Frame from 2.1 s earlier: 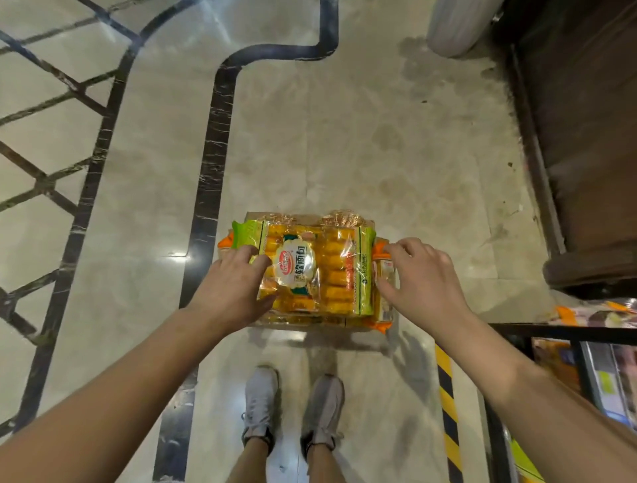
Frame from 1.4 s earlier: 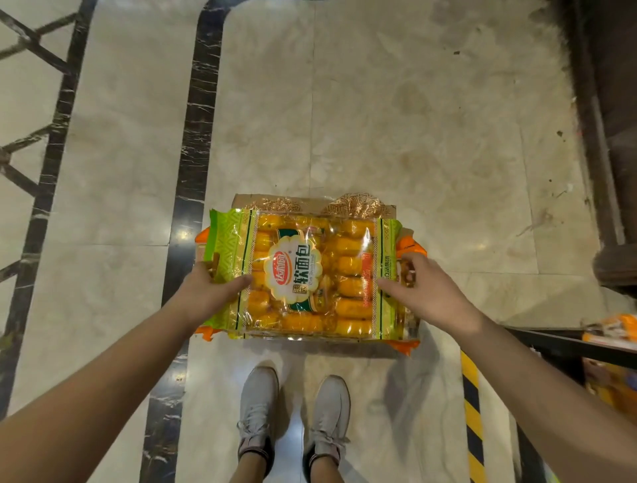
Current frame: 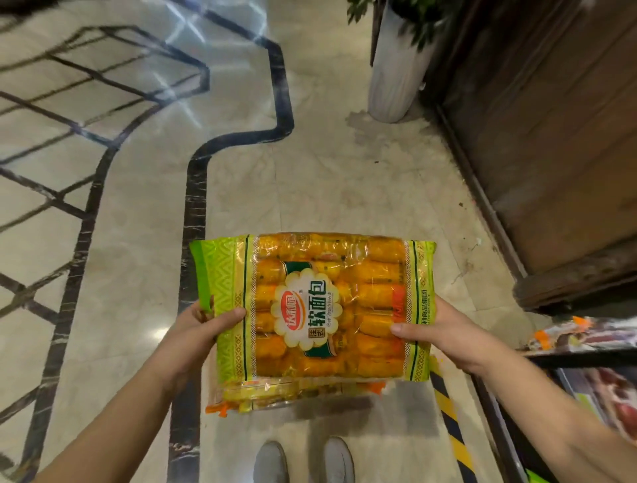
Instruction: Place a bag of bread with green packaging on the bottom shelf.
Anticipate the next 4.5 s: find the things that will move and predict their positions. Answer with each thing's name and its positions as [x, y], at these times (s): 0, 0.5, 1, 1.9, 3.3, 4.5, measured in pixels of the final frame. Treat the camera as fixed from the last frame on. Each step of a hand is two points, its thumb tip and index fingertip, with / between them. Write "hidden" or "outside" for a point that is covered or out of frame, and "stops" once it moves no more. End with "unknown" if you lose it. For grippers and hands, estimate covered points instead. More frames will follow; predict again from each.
green bag of bread: [318, 307] outside hidden hidden outside outside
right hand: [389, 328]/[386, 288] outside unknown

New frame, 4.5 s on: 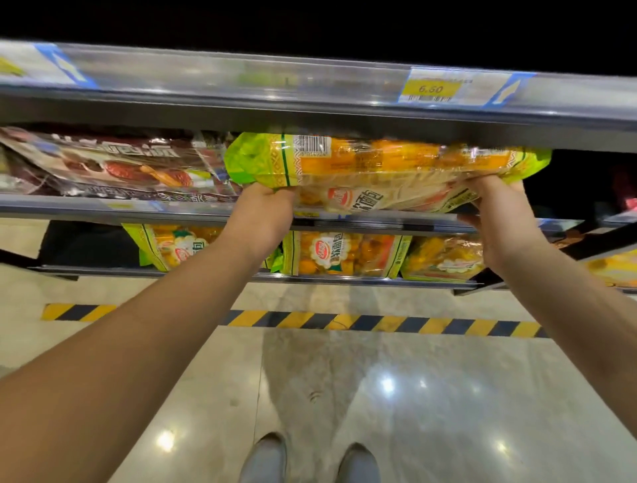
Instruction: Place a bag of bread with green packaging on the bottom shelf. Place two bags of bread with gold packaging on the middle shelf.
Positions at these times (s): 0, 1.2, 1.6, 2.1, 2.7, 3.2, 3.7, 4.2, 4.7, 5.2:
green bag of bread: [383, 171] [352, 172] [355, 157] [355, 157] [355, 157] hidden hidden hidden hidden hidden
left hand: [285, 192]/[287, 206] [287, 208]/[254, 168] [306, 198]/[271, 128] unknown
right hand: [465, 176]/[466, 166] [418, 209]/[428, 182] [451, 197]/[458, 151] unknown

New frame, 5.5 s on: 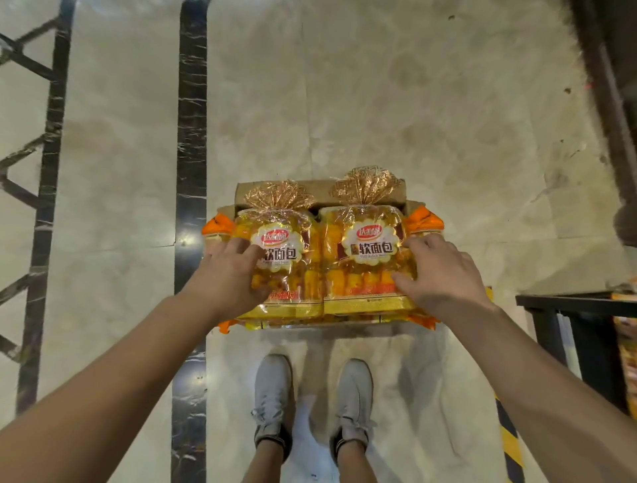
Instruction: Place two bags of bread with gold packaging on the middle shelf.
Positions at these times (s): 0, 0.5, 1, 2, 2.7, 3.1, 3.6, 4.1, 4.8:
gold bag of bread: [279, 261] [274, 261] [278, 263] [241, 243] hidden hidden hidden hidden hidden
gold bag of bread: [366, 259] [365, 259] [371, 260] [374, 238] hidden hidden hidden hidden hidden
left hand: [272, 288]/[261, 251] [262, 268]/[247, 254] [268, 260]/[248, 255] [224, 241]/[225, 233] unknown
right hand: [394, 270]/[405, 243] [385, 267]/[404, 241] [387, 260]/[414, 247] [397, 239]/[405, 216] unknown

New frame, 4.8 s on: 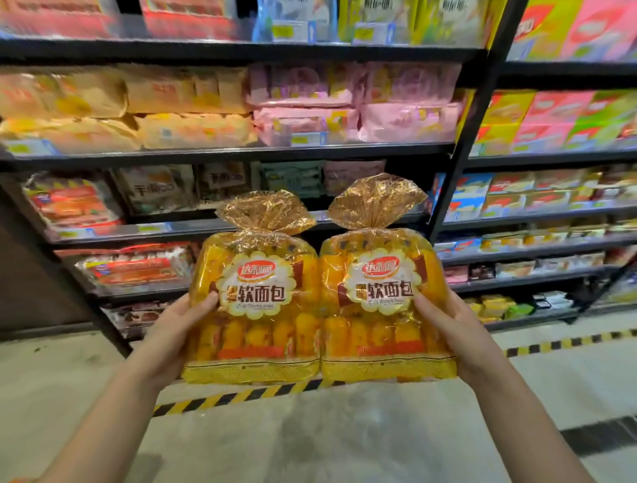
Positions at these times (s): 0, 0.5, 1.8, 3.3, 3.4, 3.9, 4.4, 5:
gold bag of bread: [255, 304] [318, 269] [338, 319] [351, 313] [356, 311] [381, 292] [381, 278] [371, 284]
gold bag of bread: [384, 304] [399, 266] [373, 284] [365, 280] [369, 280] hidden hidden hidden
left hand: [218, 294]/[232, 287] [295, 265]/[298, 261] [328, 322]/[321, 318] [346, 316]/[333, 313] [350, 314]/[338, 311] [372, 298]/[367, 288] [367, 291]/[362, 289] [352, 281]/[355, 285]
right hand: [414, 298]/[409, 278] [417, 266]/[415, 256] [389, 296]/[390, 287] [376, 275]/[381, 275] [379, 281]/[385, 279] [395, 300]/[394, 289] [390, 287]/[393, 279] [385, 277]/[386, 277]

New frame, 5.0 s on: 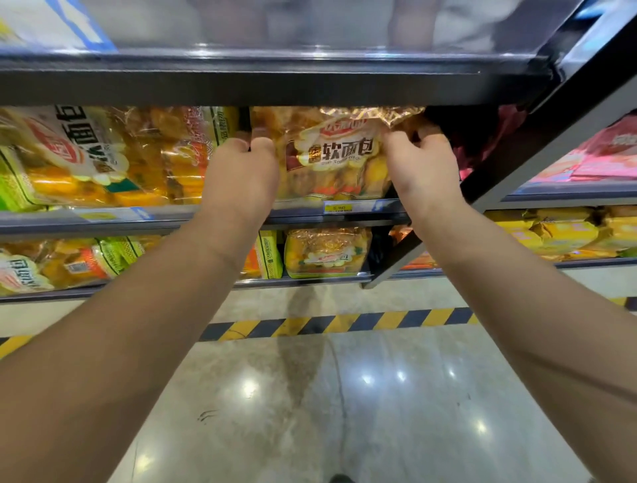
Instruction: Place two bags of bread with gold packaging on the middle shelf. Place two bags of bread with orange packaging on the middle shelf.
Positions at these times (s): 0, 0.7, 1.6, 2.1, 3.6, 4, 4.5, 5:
left hand: [255, 135]/[266, 149] [283, 190]/[262, 150] unknown
right hand: [388, 131]/[393, 133] [375, 171]/[377, 161] unknown

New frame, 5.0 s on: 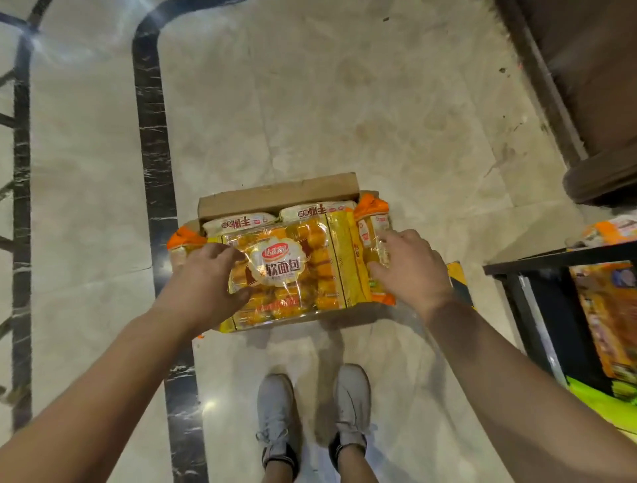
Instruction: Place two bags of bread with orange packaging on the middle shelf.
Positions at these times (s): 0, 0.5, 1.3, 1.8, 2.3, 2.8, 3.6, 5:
orange bag of bread: [374, 244] [378, 246] [378, 246] [388, 234] [316, 257] [314, 268] [394, 127] hidden
orange bag of bread: [185, 249] [185, 249] [185, 249] [185, 249] [186, 272] [187, 276] hidden hidden
left hand: [257, 289]/[244, 251] [261, 290]/[250, 258] [262, 289]/[252, 262] [248, 285]/[233, 255] [220, 298]/[174, 278] [198, 286]/[175, 289] unknown
right hand: [371, 261]/[381, 237] [364, 263]/[391, 245] [365, 257]/[390, 242] [386, 231]/[403, 217] [333, 254]/[331, 233] [334, 263]/[333, 245] [569, 70]/[512, 19] unknown

